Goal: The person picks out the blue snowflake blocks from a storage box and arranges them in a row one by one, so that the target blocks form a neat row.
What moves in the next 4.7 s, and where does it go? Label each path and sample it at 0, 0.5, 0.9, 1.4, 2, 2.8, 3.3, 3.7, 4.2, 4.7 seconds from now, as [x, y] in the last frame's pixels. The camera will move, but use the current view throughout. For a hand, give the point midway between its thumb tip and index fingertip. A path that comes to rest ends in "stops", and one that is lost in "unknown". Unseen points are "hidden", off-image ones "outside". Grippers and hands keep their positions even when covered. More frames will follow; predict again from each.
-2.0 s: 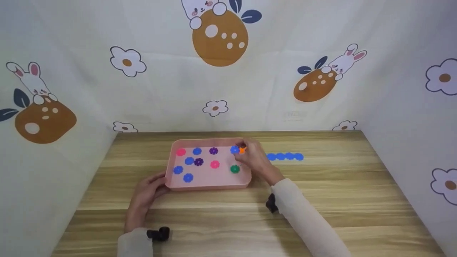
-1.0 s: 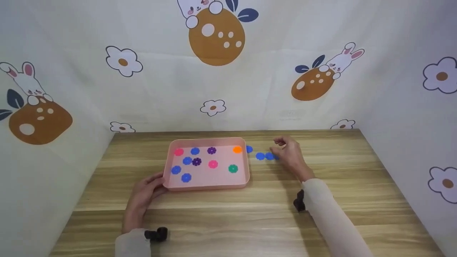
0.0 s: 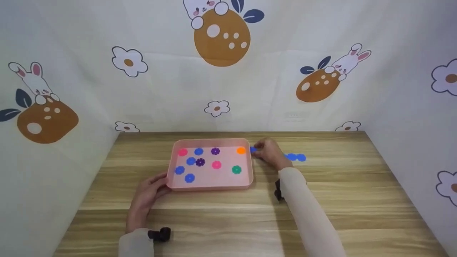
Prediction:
blue snowflake block: [253, 150] [254, 150] [255, 149] [267, 148] [301, 148] [310, 156] stops
right hand: [251, 153] [249, 153] [252, 154] [265, 151] [297, 152] [308, 160] [294, 142] [260, 133] [212, 147] [191, 168]

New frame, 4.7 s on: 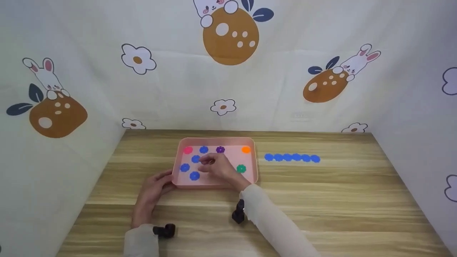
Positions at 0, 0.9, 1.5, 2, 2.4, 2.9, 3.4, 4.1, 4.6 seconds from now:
blue snowflake block: [195, 176] [194, 176] [194, 175] [195, 175] [195, 175] [197, 173] [201, 171] [234, 151] [269, 147]
right hand: [196, 166] [191, 176] [191, 176] [190, 177] [191, 177] [193, 176] [197, 173] [231, 155] [266, 150]

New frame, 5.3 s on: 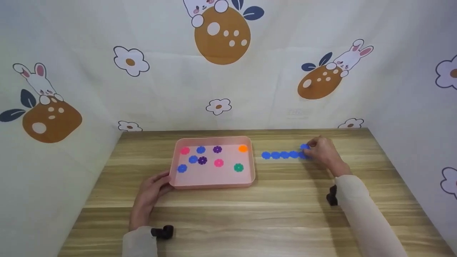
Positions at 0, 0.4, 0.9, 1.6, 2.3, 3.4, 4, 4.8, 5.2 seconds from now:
blue snowflake block: [304, 147] [319, 150] [321, 154] stops
right hand: [303, 150] [317, 154] [320, 157] [275, 124] [220, 131] [198, 147] [196, 151] stops

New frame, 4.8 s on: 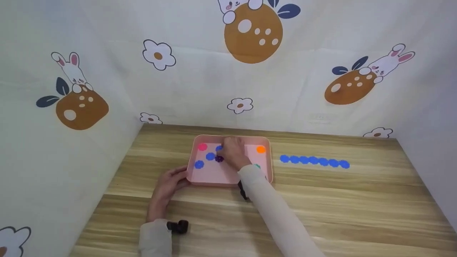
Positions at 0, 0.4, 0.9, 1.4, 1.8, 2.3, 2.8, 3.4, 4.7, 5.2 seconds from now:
blue snowflake block: [219, 149] [220, 149] [222, 145] [239, 136] [271, 131] [314, 133] [343, 148] [359, 163] [355, 166] [356, 166]
right hand: [216, 150] [216, 150] [218, 148] [237, 140] [269, 136] [311, 139] [342, 152] [356, 167] [351, 157] [309, 130]

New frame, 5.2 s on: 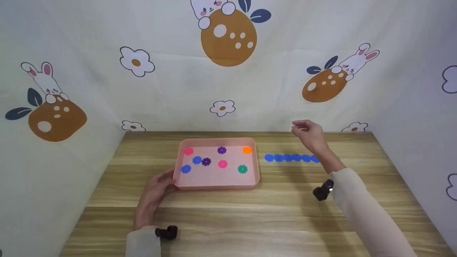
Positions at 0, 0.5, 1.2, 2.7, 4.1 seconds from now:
right hand: [290, 128] [244, 127] [206, 147] [194, 163] [197, 161]

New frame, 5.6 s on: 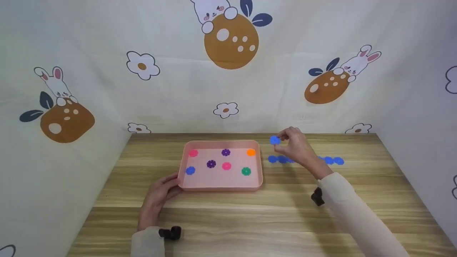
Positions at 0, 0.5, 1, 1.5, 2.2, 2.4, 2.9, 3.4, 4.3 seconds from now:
blue snowflake block: [275, 141] [316, 144] [344, 151] [350, 159] stops
right hand: [274, 145] [315, 148] [343, 155] [349, 165] [345, 154] [335, 141] [294, 123] [253, 120] [198, 149]

